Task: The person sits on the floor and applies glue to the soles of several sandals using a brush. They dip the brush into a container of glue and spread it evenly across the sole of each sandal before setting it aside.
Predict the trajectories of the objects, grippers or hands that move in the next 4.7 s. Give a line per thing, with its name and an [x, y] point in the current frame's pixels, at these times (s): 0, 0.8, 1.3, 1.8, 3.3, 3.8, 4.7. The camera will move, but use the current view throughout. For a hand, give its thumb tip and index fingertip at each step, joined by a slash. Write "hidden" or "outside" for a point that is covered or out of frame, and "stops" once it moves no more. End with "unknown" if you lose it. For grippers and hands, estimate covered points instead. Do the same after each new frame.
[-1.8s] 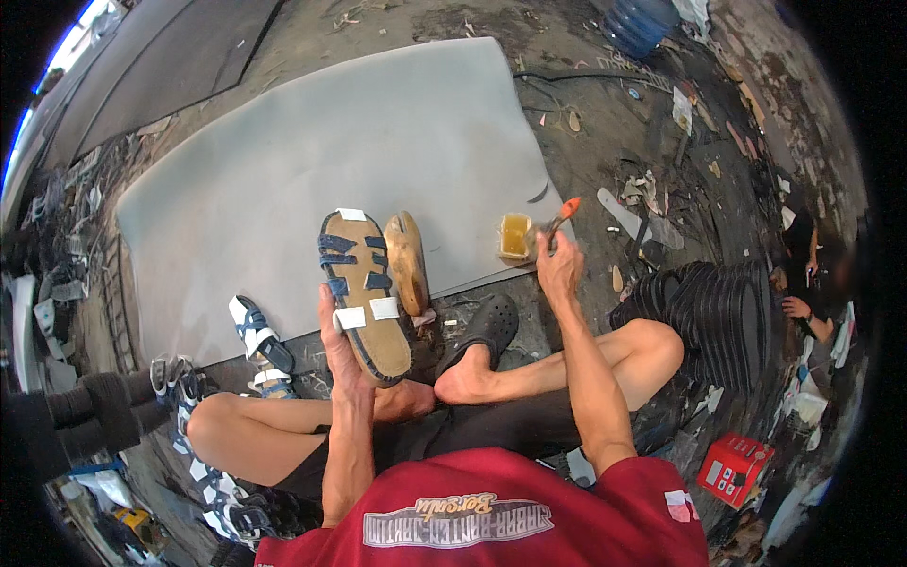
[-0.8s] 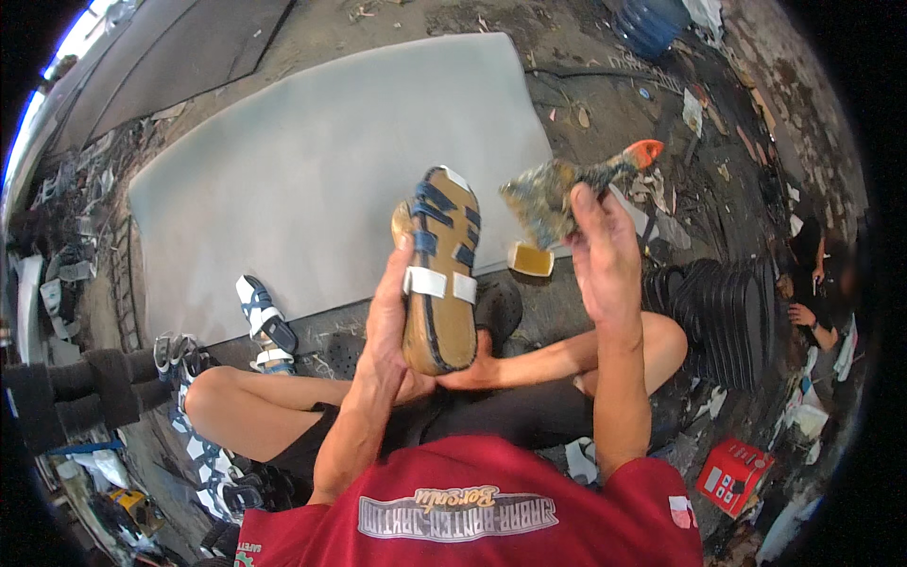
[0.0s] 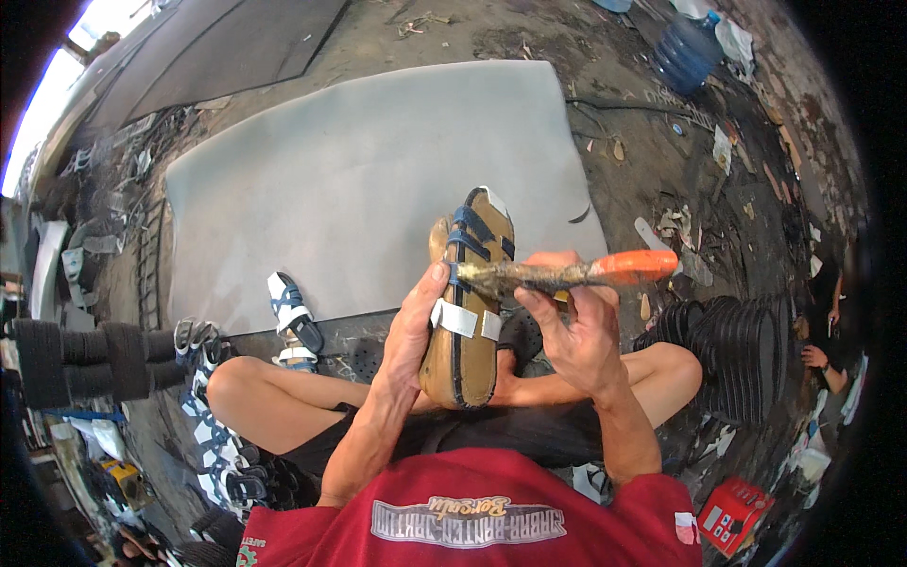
orange-handled glue brush: [570, 274] [584, 223] [550, 296] [600, 289] [580, 283] [579, 270] [587, 282]
blue and white strapped sandal: [472, 295] [462, 304] [424, 291] [437, 284] [453, 261] [447, 251] [484, 98]
wooden shoe last: [438, 354] hidden hidden hidden hidden hidden [558, 209]
left hand: [438, 263]/[474, 263] [404, 278]/[456, 279] [359, 284]/[424, 275] [360, 275]/[419, 255] [390, 251]/[439, 244] [387, 247]/[438, 237] [454, 109]/[461, 107]
right hand: [522, 292]/[526, 275] [534, 245]/[535, 228] [510, 312]/[513, 282] [612, 284]/[599, 286] [586, 278]/[577, 284] [577, 274]/[588, 277] [549, 315]/[564, 297]

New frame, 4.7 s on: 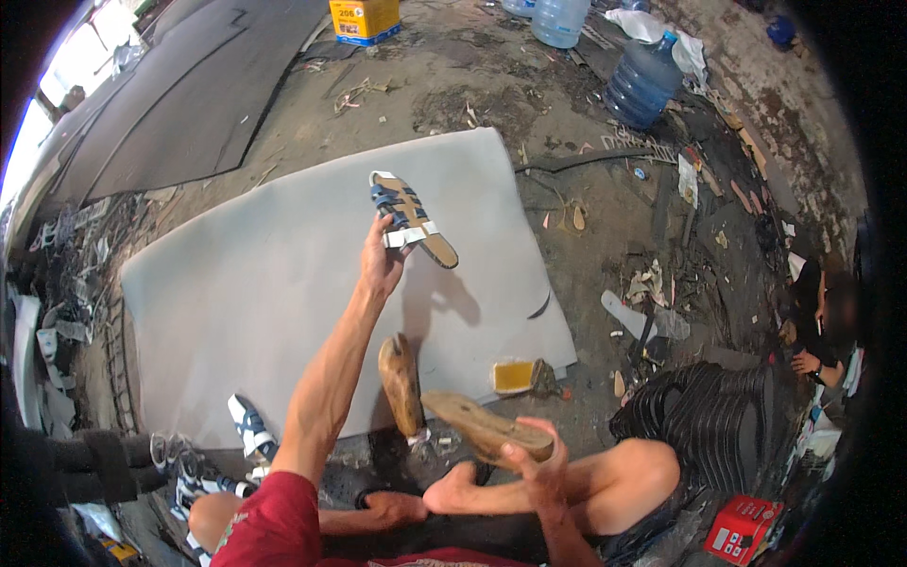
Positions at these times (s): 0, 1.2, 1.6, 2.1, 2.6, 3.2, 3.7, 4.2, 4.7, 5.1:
blue and white strapped sandal: [411, 220] [444, 180] stops
blue and white strapped sandal: [252, 428] [248, 419] [274, 401] [193, 407] [177, 451] [280, 454] [310, 473] [347, 473] [374, 504] [400, 519]
wooden shoe last: [486, 428] [439, 505] [395, 560] [345, 444] stops
wooden shoe last: [401, 384] [401, 384] [401, 384] [401, 384] [402, 377] [335, 528] [348, 531] [388, 504] [411, 549] hidden
left hand: [387, 216]/[396, 209] [264, 423]/[251, 433] [293, 416]/[291, 431] [225, 434]/[213, 412] [253, 513]/[209, 454] [340, 530]/[311, 479] [327, 499]/[339, 446] [299, 517]/[292, 439] [336, 463]/[380, 466] [372, 480]/[416, 486]
right hand: [505, 449]/[522, 421] [541, 485]/[464, 461] [478, 539]/[435, 494] [368, 438]/[375, 409] [398, 383]/[416, 351] [361, 543]/[369, 501] [360, 529]/[361, 486] [411, 472]/[392, 438] [559, 380]/[538, 388] [547, 352]/[532, 358]

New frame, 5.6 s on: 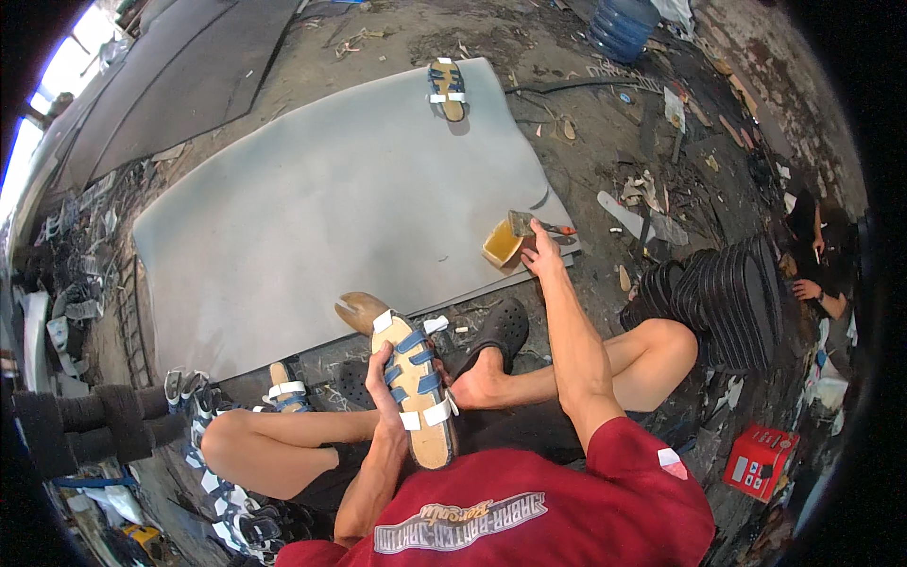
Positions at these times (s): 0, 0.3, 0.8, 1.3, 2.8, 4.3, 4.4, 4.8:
orange-handled glue brush: [540, 227] [534, 223] [523, 211] [521, 211] [504, 221] [388, 373] [394, 365] [361, 376]
blue and white strapped sandal: [415, 388] [412, 385] [443, 279] [455, 284] [416, 414] [400, 374] [395, 370] [378, 357]
small plastic glue container: [502, 244] [499, 246] [491, 240] [489, 236] [457, 252] stops
left hand: [382, 343]/[427, 345] [379, 342]/[423, 345] [426, 241]/[450, 239] [444, 248]/[464, 248] [366, 389]/[411, 376] [335, 340]/[392, 325] [330, 340]/[388, 326] [329, 341]/[355, 295]
right hand: [533, 217]/[531, 231] [529, 213]/[523, 224] [513, 209]/[511, 217] [520, 206]/[509, 214] [503, 221]/[515, 229] [407, 327]/[415, 296] [406, 339]/[413, 307] [390, 342]/[402, 306]

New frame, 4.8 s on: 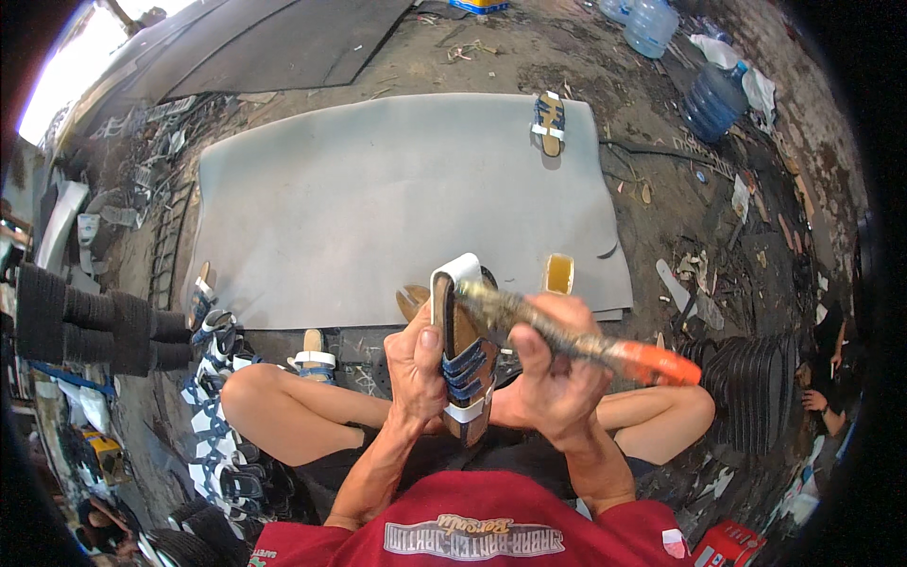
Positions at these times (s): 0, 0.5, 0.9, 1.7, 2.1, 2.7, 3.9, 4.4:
orange-handled glue brush: [578, 340] [603, 342] [578, 335] [590, 313] [561, 284] [491, 320] [494, 297] [535, 293]
blue and white strapped sandal: [465, 349] [462, 346] [458, 350] [445, 356] [440, 358] [439, 383] [430, 380] [418, 381]
left hand: [429, 320]/[454, 285] [440, 326]/[444, 275] [420, 329]/[446, 286] [377, 345]/[426, 312] [373, 321]/[428, 312] [424, 311]/[451, 307] [390, 314]/[437, 314] [378, 321]/[431, 315]
right hand: [510, 334]/[526, 305] [517, 337]/[536, 308] [512, 332]/[526, 304] [510, 300]/[523, 284] [492, 289]/[499, 279] [445, 342]/[440, 315] [464, 341]/[458, 315] [489, 335]/[480, 310]

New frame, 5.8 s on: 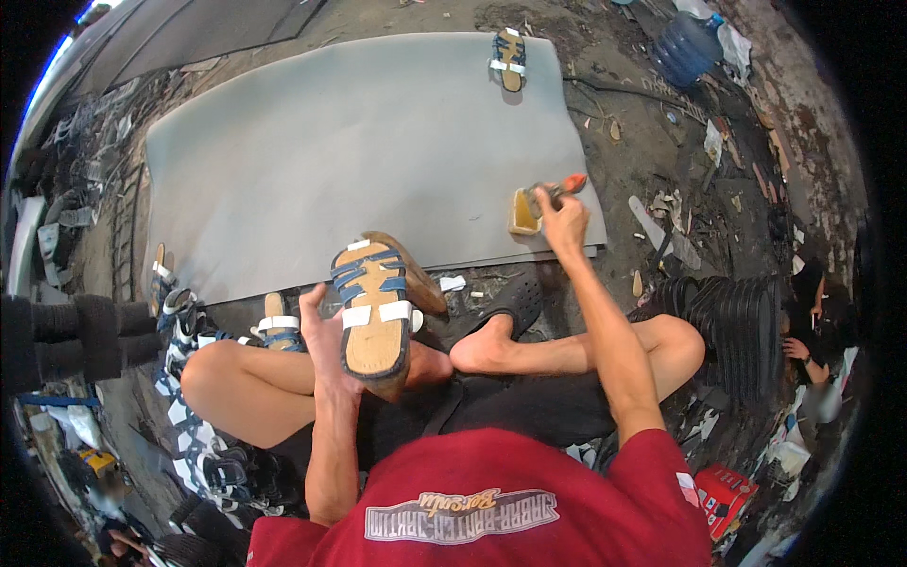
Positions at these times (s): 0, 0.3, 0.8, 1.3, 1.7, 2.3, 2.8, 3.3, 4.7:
orange-handled glue brush: [554, 191] [543, 204] [565, 212] [516, 249] [526, 203] [499, 201] [452, 257] [442, 310] [414, 275]
blue and white strapped sandal: [373, 309] [368, 292] [362, 277] [375, 284] [371, 289] [368, 301] [335, 297] [335, 286] [319, 281]
wooden shoe last: [385, 386] [407, 366] hidden hidden hidden hidden hidden hidden [332, 347]
left hand: [319, 286]/[366, 268] [327, 296]/[355, 266] [314, 272]/[369, 251] [324, 263]/[388, 249] [331, 272]/[392, 263] [322, 285]/[372, 274] [312, 297]/[343, 261] [287, 290]/[315, 253] [277, 278]/[321, 254]
right hand: [539, 187]/[545, 189] [531, 201]/[540, 206] [566, 196]/[556, 204] [466, 282]/[460, 254] [463, 252]/[453, 225] [441, 267]/[428, 240] [411, 305]/[400, 275] [386, 347]/[371, 307] [377, 312]/[363, 285]

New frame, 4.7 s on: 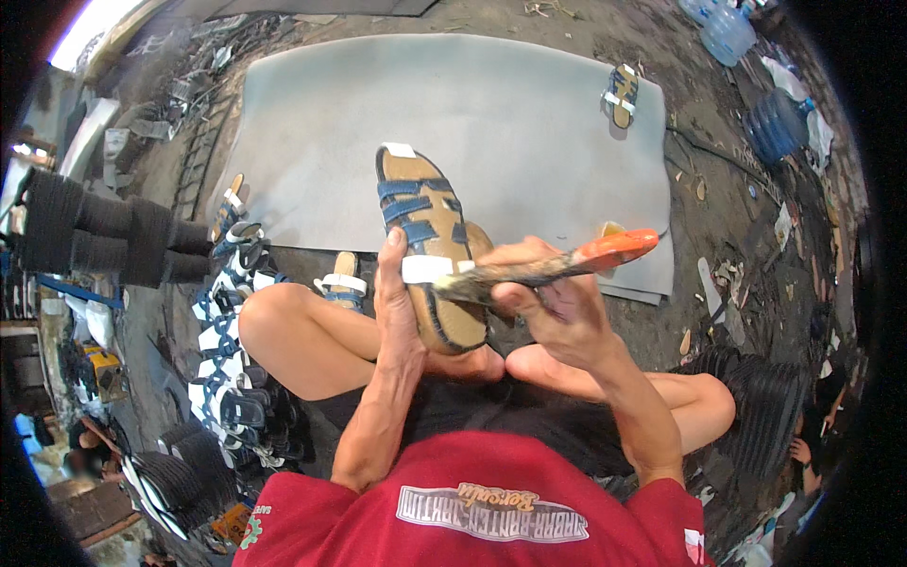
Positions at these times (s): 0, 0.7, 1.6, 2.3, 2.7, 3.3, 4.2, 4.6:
orange-handled glue brush: [546, 266] [527, 244] [587, 230] [568, 219] [598, 203] [636, 222] [685, 238] [664, 279]
blue and white strapped sandal: [431, 248] [467, 236] [459, 261] [465, 278] [478, 291] [460, 272] [541, 296] [542, 309]
wooden shoe last: [424, 315] [451, 333] [423, 335] [427, 347] [438, 361] [458, 358] [488, 352] [489, 372]
left hand: [393, 232]/[436, 223] [428, 246]/[454, 231] [428, 237]/[468, 235] [436, 260]/[472, 249] [445, 276]/[473, 259] [423, 252]/[462, 251] [522, 261]/[543, 256] [522, 271]/[542, 258]
right hand: [502, 290]/[492, 262] [472, 278]/[468, 247] [531, 248]/[529, 218] [531, 239]/[526, 216] [520, 240]/[517, 216] [625, 220]/[631, 235] [655, 239]/[643, 223] [623, 278]/[625, 256]

